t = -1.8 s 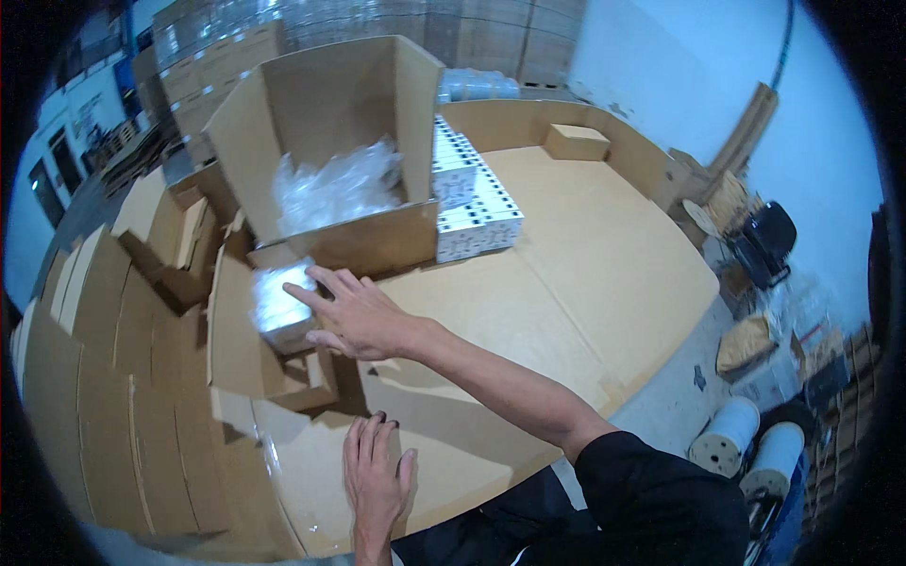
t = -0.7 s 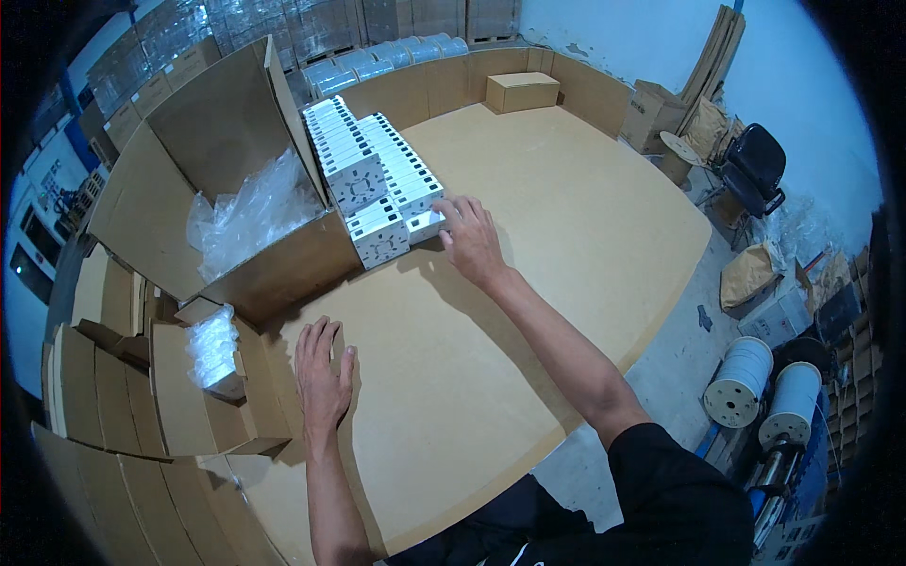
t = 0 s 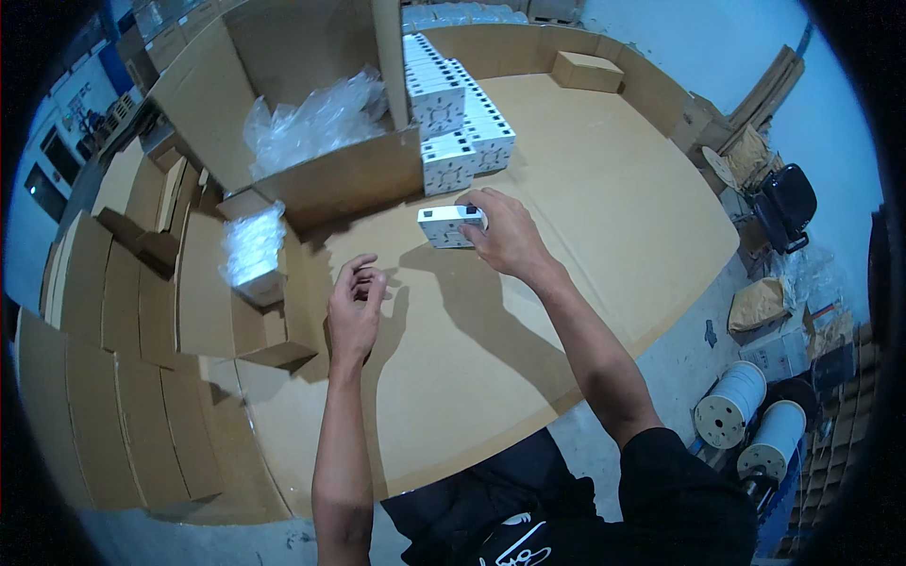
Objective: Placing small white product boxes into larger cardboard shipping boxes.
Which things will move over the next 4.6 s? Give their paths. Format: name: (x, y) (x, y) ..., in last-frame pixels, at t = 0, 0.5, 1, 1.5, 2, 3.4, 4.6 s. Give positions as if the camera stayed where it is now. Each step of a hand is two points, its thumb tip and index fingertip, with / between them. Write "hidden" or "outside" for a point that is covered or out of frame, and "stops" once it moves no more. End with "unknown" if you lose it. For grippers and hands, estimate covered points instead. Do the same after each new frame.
small white product box: (450, 226) (367, 247) (376, 235) stops
left hand: (383, 278)/(374, 259) (329, 254)/(343, 246) (362, 256)/(346, 231) (351, 255)/(324, 234) (322, 100)/(313, 98) (346, 79)/(344, 76) (384, 288)/(373, 278)
right hand: (470, 227)/(468, 210) (393, 256)/(383, 238) (407, 242)/(414, 222) (431, 237)/(424, 212) (437, 242)/(432, 227) (433, 245)/(427, 238) (431, 245)/(422, 247)

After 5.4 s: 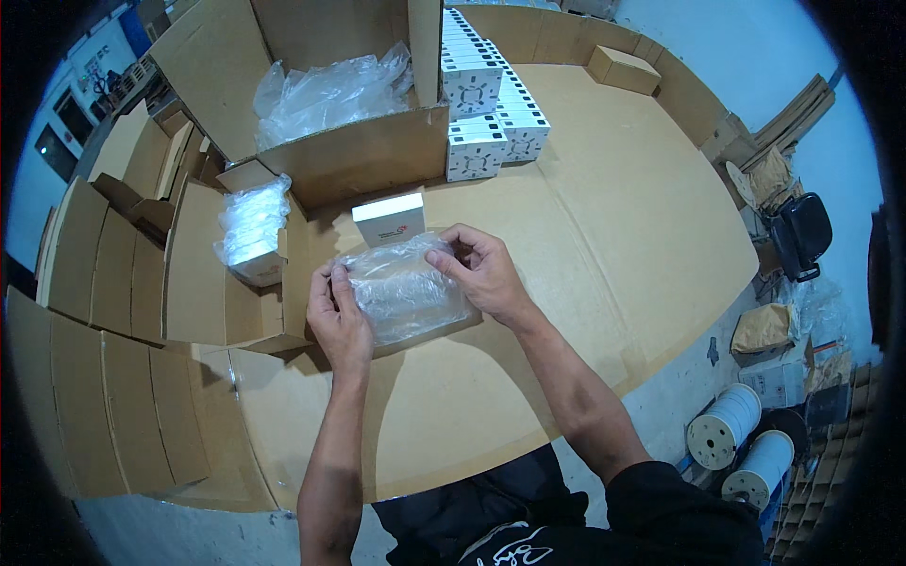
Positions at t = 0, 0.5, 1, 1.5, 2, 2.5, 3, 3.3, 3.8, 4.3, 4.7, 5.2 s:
clear plastic bag: (403, 290) (405, 287) (405, 288) (400, 290) (435, 317) (400, 296) (400, 299) (398, 292) (420, 300) (419, 302) (411, 294) (410, 290)
left hand: (333, 269)/(346, 267) (345, 272)/(350, 269) (346, 274)/(352, 271) (340, 275)/(345, 273) (381, 283)/(366, 268) (343, 269)/(356, 286) (335, 273)/(349, 283) (391, 281)/(370, 263) (424, 301)/(399, 274) (426, 302)/(400, 277) (416, 294)/(388, 274) (428, 309)/(390, 267)
right hand: (428, 257)/(434, 258) (442, 240)/(437, 236) (441, 246)/(434, 227) (431, 251)/(429, 261) (438, 263)/(435, 269) (412, 264)/(418, 261) (421, 261)/(423, 274) (432, 253)/(429, 262) (454, 243)/(452, 224) (431, 276)/(431, 259) (431, 284)/(428, 275) (396, 263)/(391, 255)

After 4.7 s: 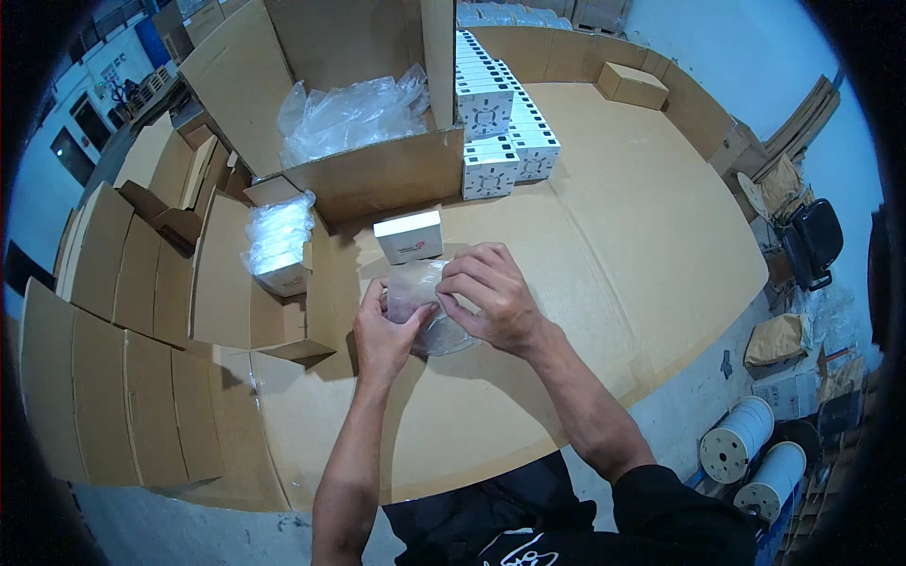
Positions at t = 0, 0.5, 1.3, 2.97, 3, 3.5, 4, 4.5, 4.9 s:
small white product box: (409, 236) (409, 236) (409, 236) (417, 241) (414, 246) (412, 268) stops
clear plastic bag: (429, 306) (428, 302) (415, 286) (416, 289) (415, 291) (419, 290) (417, 276) stops
left hand: (434, 307)/(407, 287) (444, 321)/(410, 281) (436, 311)/(400, 280) (429, 308)/(394, 281) (429, 308)/(394, 281) (404, 279)/(400, 277) (401, 251)/(396, 245) (371, 244)/(391, 233) (379, 256)/(380, 256)
right hand: (448, 296)/(445, 288) (415, 276)/(410, 269) (447, 228)/(434, 202) (456, 227)/(466, 217) (454, 228)/(463, 219) (435, 237)/(436, 226) (443, 229)/(434, 224) (450, 225)/(439, 223) (452, 225)/(443, 225)

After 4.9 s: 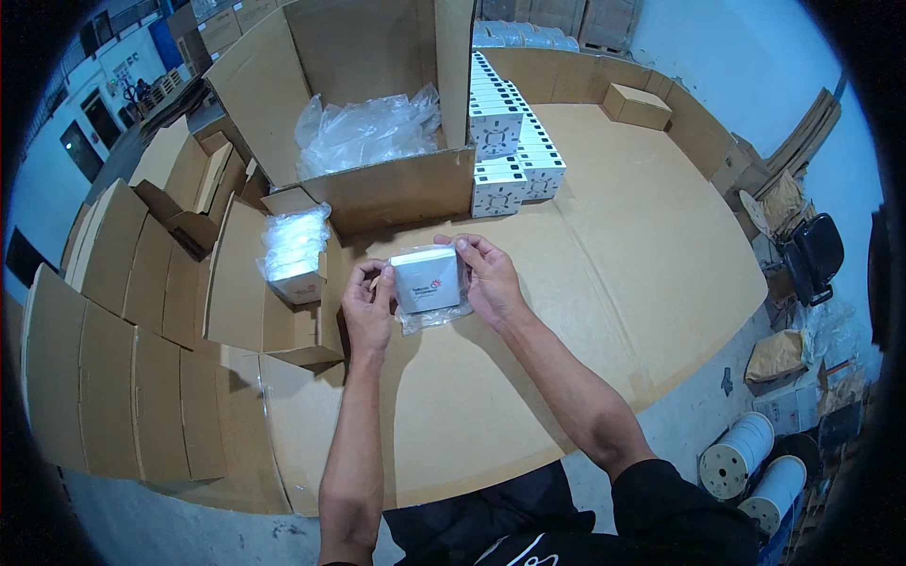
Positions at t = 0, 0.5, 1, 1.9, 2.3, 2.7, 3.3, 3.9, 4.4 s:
small white product box: (426, 279) (427, 272) (423, 280) (423, 280) (428, 280) (432, 278) (426, 279) (427, 280) (360, 230)
clear plastic bag: (429, 286) (427, 268) (423, 274) (423, 277) (428, 277) (432, 277) (426, 277) (428, 278) (363, 227)
left hand: (389, 269)/(390, 269) (386, 259)/(386, 258) (414, 274)/(402, 251) (390, 263)/(383, 275) (394, 261)/(385, 273) (402, 270)/(407, 258) (420, 277)/(412, 256) (425, 283)/(413, 265) (431, 418)/(392, 373)
right hand: (461, 241)/(452, 241) (474, 233)/(463, 232) (439, 271)/(435, 256) (454, 247)/(455, 233) (442, 277)/(434, 257) (443, 278)/(437, 258) (443, 275)/(438, 262) (452, 271)/(438, 252) (400, 241)/(399, 221)

